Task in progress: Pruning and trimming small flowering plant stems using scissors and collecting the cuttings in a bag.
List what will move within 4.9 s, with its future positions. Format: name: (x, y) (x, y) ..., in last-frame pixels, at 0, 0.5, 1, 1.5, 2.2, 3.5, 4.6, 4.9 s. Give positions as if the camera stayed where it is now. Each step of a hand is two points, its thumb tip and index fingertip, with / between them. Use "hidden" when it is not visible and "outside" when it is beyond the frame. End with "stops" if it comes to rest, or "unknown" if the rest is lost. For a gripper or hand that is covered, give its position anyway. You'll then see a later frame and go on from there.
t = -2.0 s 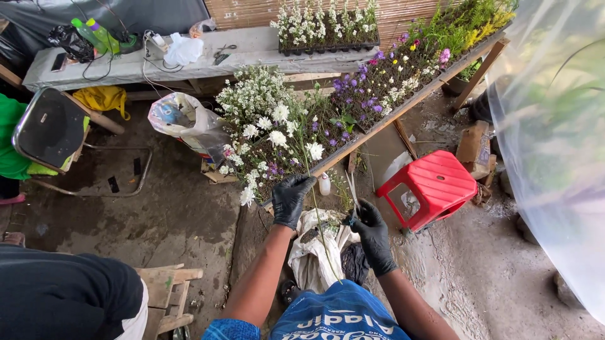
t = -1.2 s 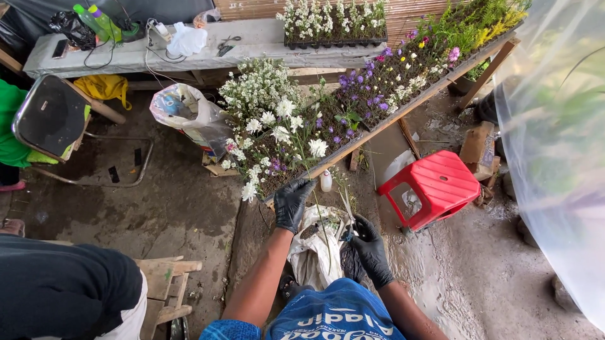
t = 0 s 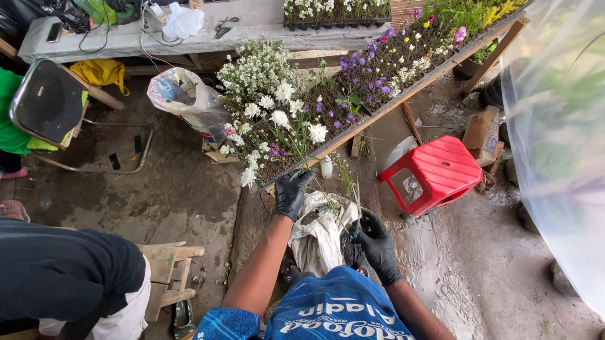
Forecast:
blue-handled scissors: (358, 213) (355, 209) (343, 214) (346, 218) (370, 201) (377, 177) (347, 177) (377, 162)
thin green plant stem with buds: (308, 168) (316, 167) (323, 166) (322, 164) (319, 168) (332, 193) (346, 197) (345, 197)
left hand: (319, 167)/(313, 167) (323, 164)/(320, 169) (338, 171)/(332, 175) (336, 171)/(331, 176) (324, 170)/(321, 177) (335, 188)/(332, 187) (352, 196)/(351, 189) (347, 199)/(346, 194)
right hand: (353, 228)/(365, 207) (351, 229)/(362, 206) (343, 230)/(350, 209) (345, 235)/(351, 212) (367, 218)/(376, 198) (373, 193)/(387, 170) (352, 188)/(366, 167) (375, 181)/(390, 160)

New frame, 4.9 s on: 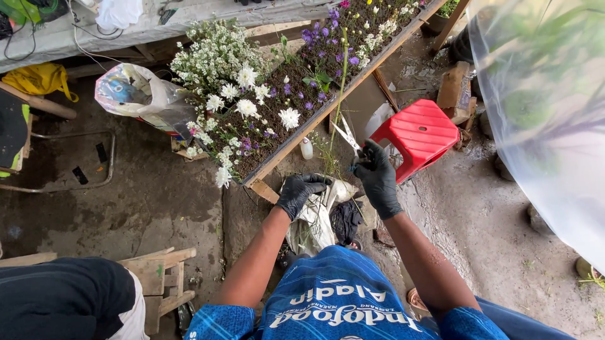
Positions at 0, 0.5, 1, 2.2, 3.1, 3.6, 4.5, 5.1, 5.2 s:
blue-handled scissors: (354, 144) (333, 207) (328, 211) (329, 211) (331, 213) (338, 212) (327, 203) (345, 182) (350, 182)
thin green plant stem with buds: (326, 185) (320, 191) (316, 199) (316, 209) (313, 218) (308, 221) (309, 208) (323, 180) (320, 176)
left hand: (328, 187)/(327, 181) (323, 184)/(321, 180) (321, 191)/(318, 187) (316, 200)/(312, 195) (310, 202)/(308, 204) (310, 198)/(310, 195) (309, 190)/(316, 188) (324, 194)/(322, 192) (320, 189)/(318, 192)
right hand: (354, 165)/(367, 141) (329, 213)/(328, 199) (325, 215)/(324, 202) (325, 219)/(322, 209) (327, 222)/(323, 215) (333, 216)/(332, 208) (323, 207)/(323, 195) (334, 186)/(347, 161) (341, 186)/(352, 162)

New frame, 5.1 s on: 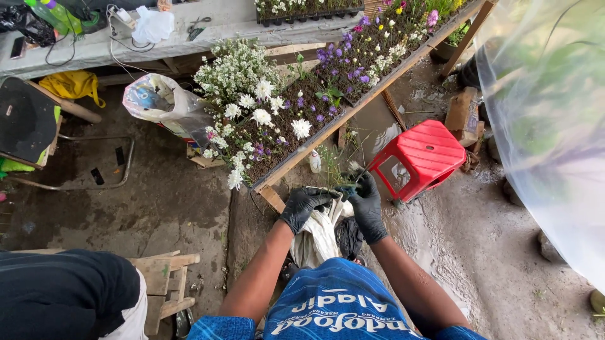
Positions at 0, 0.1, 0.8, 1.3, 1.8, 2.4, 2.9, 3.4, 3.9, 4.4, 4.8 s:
blue-handled scissors: (352, 185) (357, 186) (340, 232) (331, 218) (330, 222) (328, 211) (333, 209) (340, 223) (334, 214) (336, 207) (339, 218)
thin green plant stem with buds: (331, 184) (329, 179) (308, 155) (313, 156) (312, 157) (313, 162) (316, 161) (302, 158) (305, 161) stops
left hand: (332, 197)/(329, 196) (328, 191)/(325, 195) (300, 176)/(313, 160) (291, 173)/(320, 165) (299, 182)/(310, 171) (325, 181)/(321, 177) (318, 184)/(322, 178) (308, 178)/(312, 172) (308, 183)/(313, 178) (312, 180)/(313, 184) (315, 182)/(316, 182)
right hand: (341, 188)/(355, 166) (348, 189)/(360, 168) (340, 247)/(330, 231) (328, 233)/(319, 216) (324, 238)/(320, 219) (320, 225)/(317, 209) (329, 224)/(325, 210) (336, 238)/(329, 224) (335, 230)/(323, 222) (332, 222)/(329, 213) (338, 230)/(332, 232)

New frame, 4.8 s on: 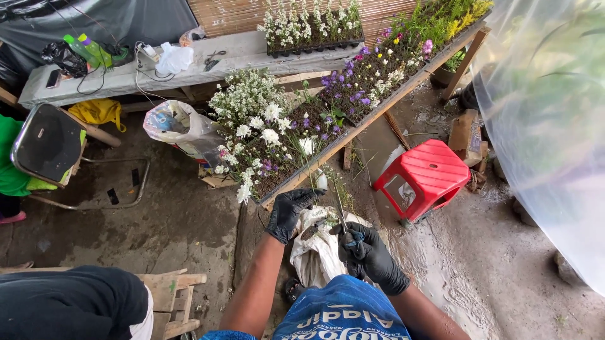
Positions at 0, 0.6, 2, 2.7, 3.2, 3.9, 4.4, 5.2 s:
blue-handled scissors: (343, 223) (346, 214) (339, 217) (353, 218) (366, 228) (365, 268) (377, 287) (380, 299)
thin green plant stem with buds: (311, 175) (314, 176) (316, 177) (309, 172) (258, 174) (262, 186) (269, 186) (268, 190)
left hand: (320, 190)/(321, 191) (325, 195)/(326, 196) (329, 196)/(326, 200) (286, 195)/(311, 188) (275, 189)/(273, 185) (268, 195)/(270, 196) (270, 194)/(269, 193) (262, 199)/(268, 202)
right hand: (342, 234)/(336, 237) (342, 222)/(336, 221) (331, 227)/(331, 211) (348, 228)/(344, 215) (364, 246)/(361, 229) (369, 283)/(369, 273) (380, 303)/(381, 292) (383, 316)/(383, 304)

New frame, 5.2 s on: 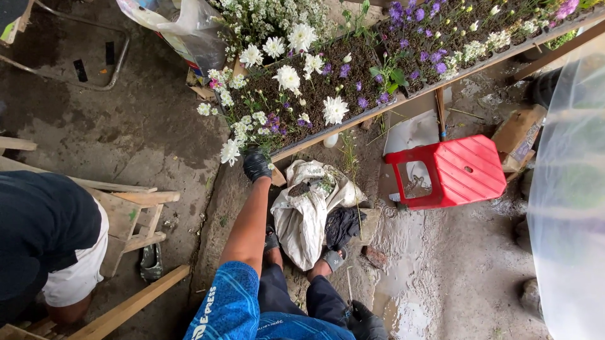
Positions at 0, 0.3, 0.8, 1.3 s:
left hand: (253, 150)/(260, 156) (259, 153)/(264, 156) (264, 146)/(265, 152) (261, 158)/(263, 147)

